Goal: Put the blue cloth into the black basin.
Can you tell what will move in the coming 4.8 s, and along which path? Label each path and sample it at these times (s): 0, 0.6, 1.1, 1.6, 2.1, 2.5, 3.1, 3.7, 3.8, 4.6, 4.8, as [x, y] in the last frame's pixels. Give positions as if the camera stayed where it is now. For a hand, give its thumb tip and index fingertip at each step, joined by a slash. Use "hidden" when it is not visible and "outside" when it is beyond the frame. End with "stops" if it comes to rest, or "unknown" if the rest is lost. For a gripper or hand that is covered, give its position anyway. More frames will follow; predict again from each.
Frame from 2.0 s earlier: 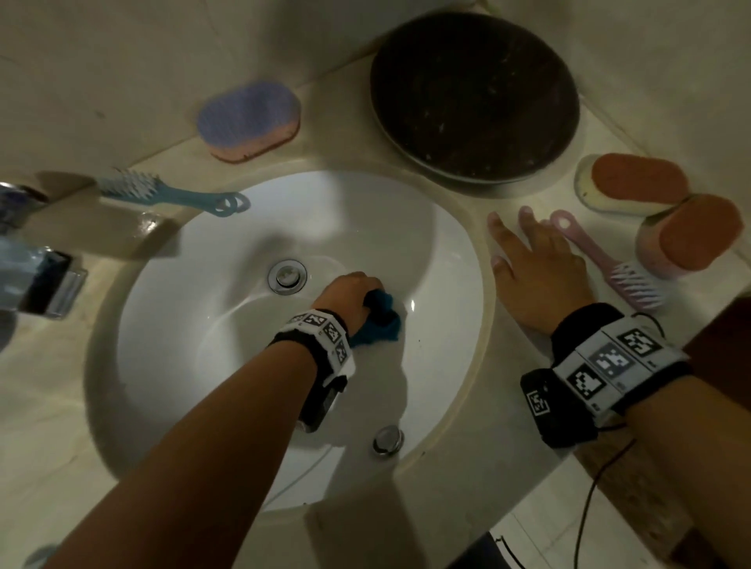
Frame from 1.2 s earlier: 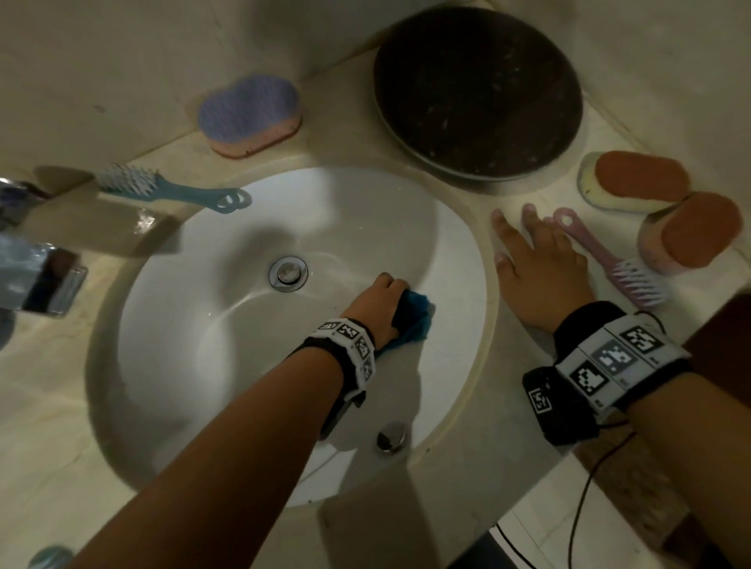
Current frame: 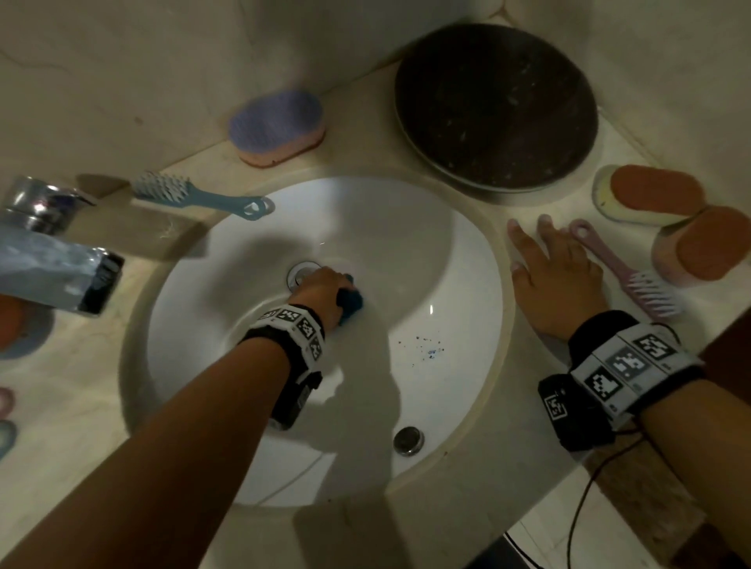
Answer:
blue cloth: [350, 300] [443, 345] [441, 323] [465, 338] [372, 298] [458, 325] [470, 341] [357, 299] [356, 300] [350, 298] [359, 290]
left hand: [344, 308]/[351, 297] [437, 362]/[445, 325] [434, 317]/[441, 298] [463, 337]/[473, 315] [366, 300]/[371, 286] [458, 334]/[460, 312] [466, 350]/[476, 326] [344, 302]/[356, 289] [343, 304]/[355, 289] [336, 308]/[347, 276] [365, 284]/[359, 278]
right hand: [517, 264]/[519, 217] [517, 263]/[519, 216] [517, 262]/[518, 216] [516, 262]/[519, 216] [515, 263]/[516, 217] [516, 261]/[518, 216] [516, 263]/[518, 217] [511, 264]/[515, 216] [511, 262]/[513, 214] [363, 162]/[347, 133] [363, 157]/[346, 134]

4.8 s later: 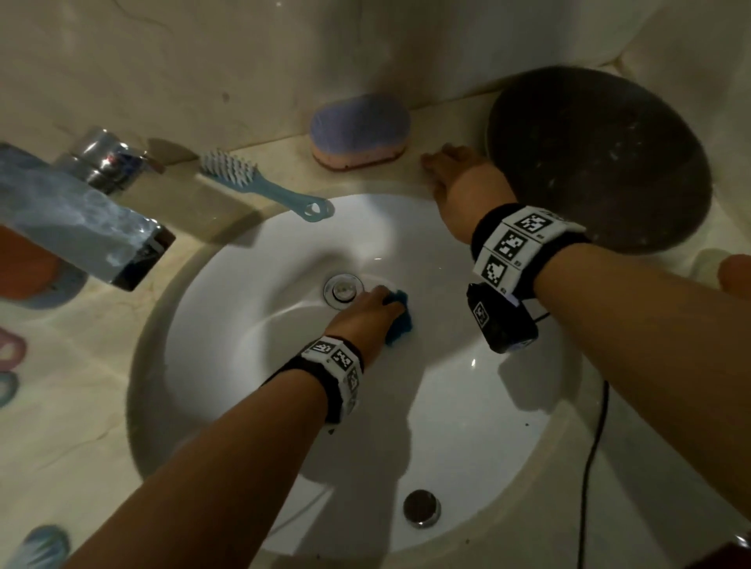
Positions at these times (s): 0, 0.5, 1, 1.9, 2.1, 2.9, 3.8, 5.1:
blue cloth: [398, 318] [367, 310] [359, 313] [367, 305] [341, 303] [371, 307] [485, 420] [462, 459]
left hand: [406, 314]/[400, 305] [365, 308]/[368, 307] [355, 302]/[350, 291] [363, 309]/[367, 298] [340, 303]/[338, 290] [369, 300]/[363, 299] [478, 431]/[484, 416] [463, 463]/[491, 440]
right hand: [438, 182]/[426, 154] [439, 182]/[425, 152] [440, 183]/[426, 153] [442, 182]/[429, 150] [440, 187]/[427, 153] [442, 183]/[428, 152] [442, 185]/[425, 152] [579, 411]/[601, 352]

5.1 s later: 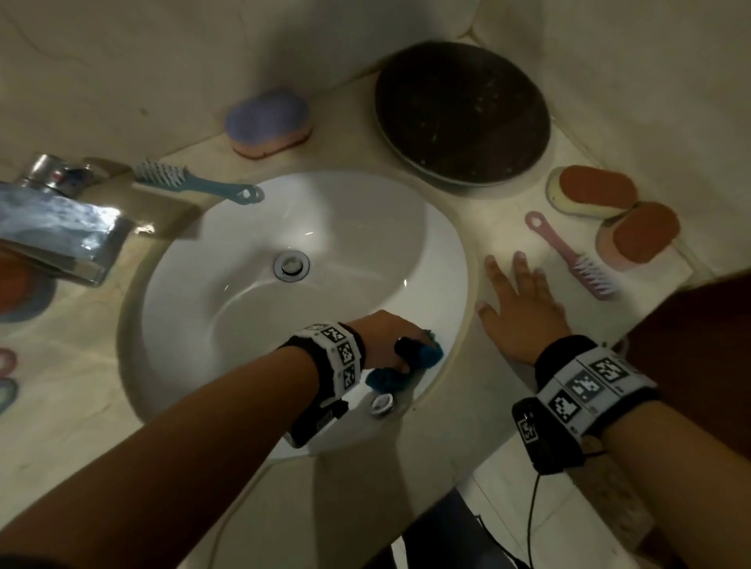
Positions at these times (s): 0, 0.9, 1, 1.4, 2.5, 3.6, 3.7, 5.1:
blue cloth: [408, 363] [396, 396] [392, 395] [366, 359] [315, 274] [335, 273] [313, 274] [283, 277]
left hand: [408, 364]/[428, 344] [396, 395]/[412, 382] [386, 389]/[404, 382] [367, 350]/[371, 350] [320, 272]/[314, 269] [337, 275]/[329, 266] [313, 273]/[306, 264] [295, 277]/[268, 271]
right hand: [481, 302]/[490, 257] [478, 301]/[490, 256] [479, 302]/[490, 257] [479, 301]/[490, 255] [474, 281]/[472, 227] [473, 253]/[476, 208] stops

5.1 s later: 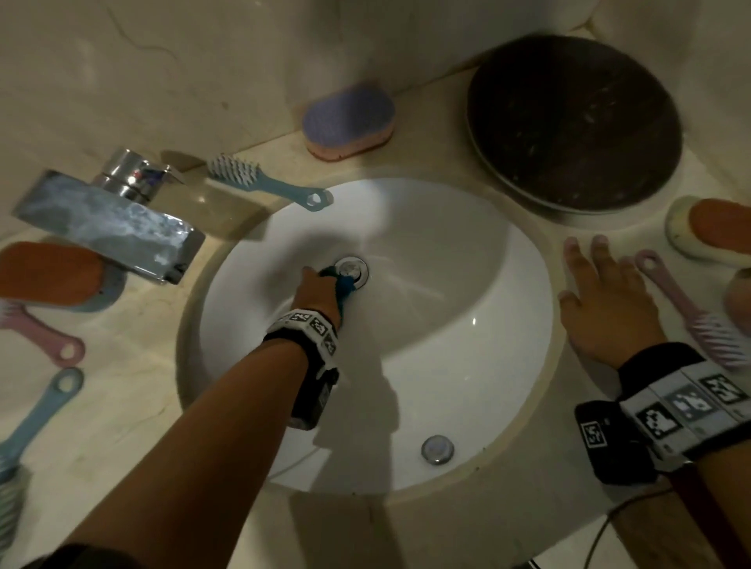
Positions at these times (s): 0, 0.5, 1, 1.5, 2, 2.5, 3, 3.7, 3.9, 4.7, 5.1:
blue cloth: [340, 285] [357, 307] [335, 277] [395, 284] [369, 242] [409, 298] [403, 296] [357, 271] [394, 273] outside outside
left hand: [353, 288]/[325, 276] [351, 296]/[346, 277] [330, 280]/[323, 268] [385, 308]/[382, 273] [363, 249]/[359, 217] [400, 300]/[401, 283] [393, 300]/[402, 280] [341, 287]/[345, 253] [381, 298]/[385, 257] outside outside
right hand: [563, 295]/[573, 242] [564, 289]/[571, 242] [564, 295]/[571, 245] [565, 290]/[574, 243] [565, 293]/[576, 239] [561, 294]/[574, 239] [560, 293]/[574, 238] [564, 292]/[575, 238] [568, 293]/[579, 241] outside unknown

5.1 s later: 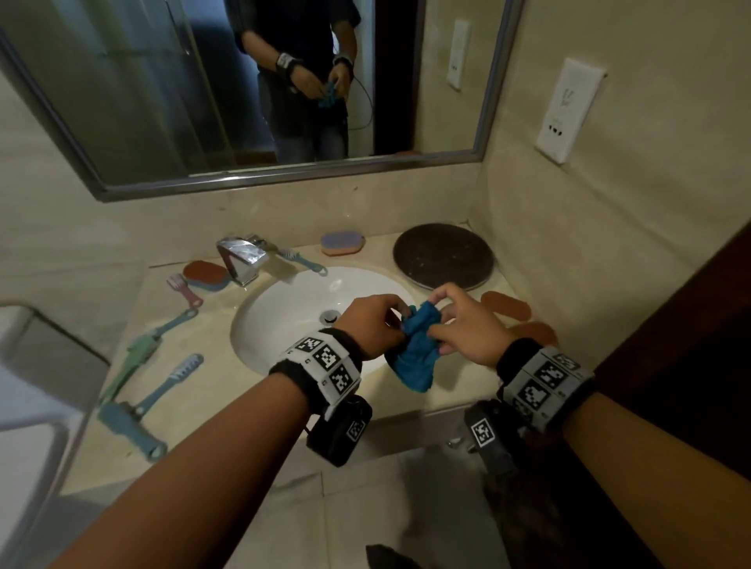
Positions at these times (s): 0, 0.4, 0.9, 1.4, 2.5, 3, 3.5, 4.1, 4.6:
blue cloth: [415, 346] [391, 450] [393, 515] [409, 538] [442, 460] [430, 449] [420, 464] [413, 439] [411, 432]
left hand: [401, 332]/[411, 315] [373, 400]/[388, 389] [402, 431]/[403, 410] [431, 478]/[426, 446] [366, 417]/[375, 412] [344, 406]/[342, 417] [339, 438]/[325, 393] [295, 406]/[306, 413] [312, 405]/[313, 406]
right hand: [428, 332]/[426, 308] [407, 448]/[415, 448] [398, 471]/[416, 444] [436, 449]/[423, 437] [473, 398]/[463, 415] [482, 391]/[470, 399] [478, 434]/[477, 421] [470, 398]/[478, 388] [492, 370]/[472, 365]

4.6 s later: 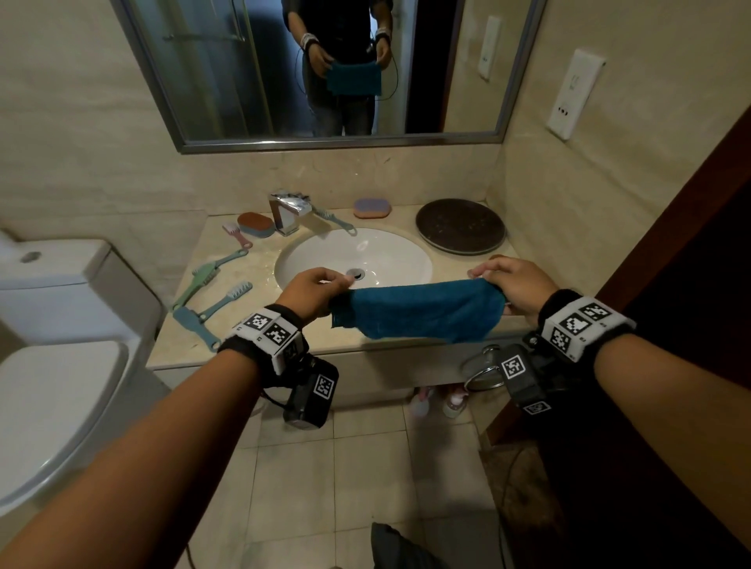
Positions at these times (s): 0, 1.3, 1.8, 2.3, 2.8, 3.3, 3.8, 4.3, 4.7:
blue cloth: [419, 310] [380, 327] [384, 277] [429, 225] [453, 203] stops
left hand: [350, 280]/[350, 283] [357, 294]/[372, 295] [358, 263]/[357, 242] [411, 223]/[412, 221] [437, 193]/[429, 193] [441, 202]/[437, 192] [440, 209]/[437, 199] [424, 205]/[421, 194] [369, 223]/[362, 213]
right hand: [483, 272]/[469, 270] [386, 306]/[378, 298] [407, 254]/[409, 236] [442, 224]/[437, 220] [458, 194]/[463, 196] [469, 198]/[467, 191] [470, 211]/[470, 206] [453, 204]/[452, 204] [406, 214]/[403, 209]

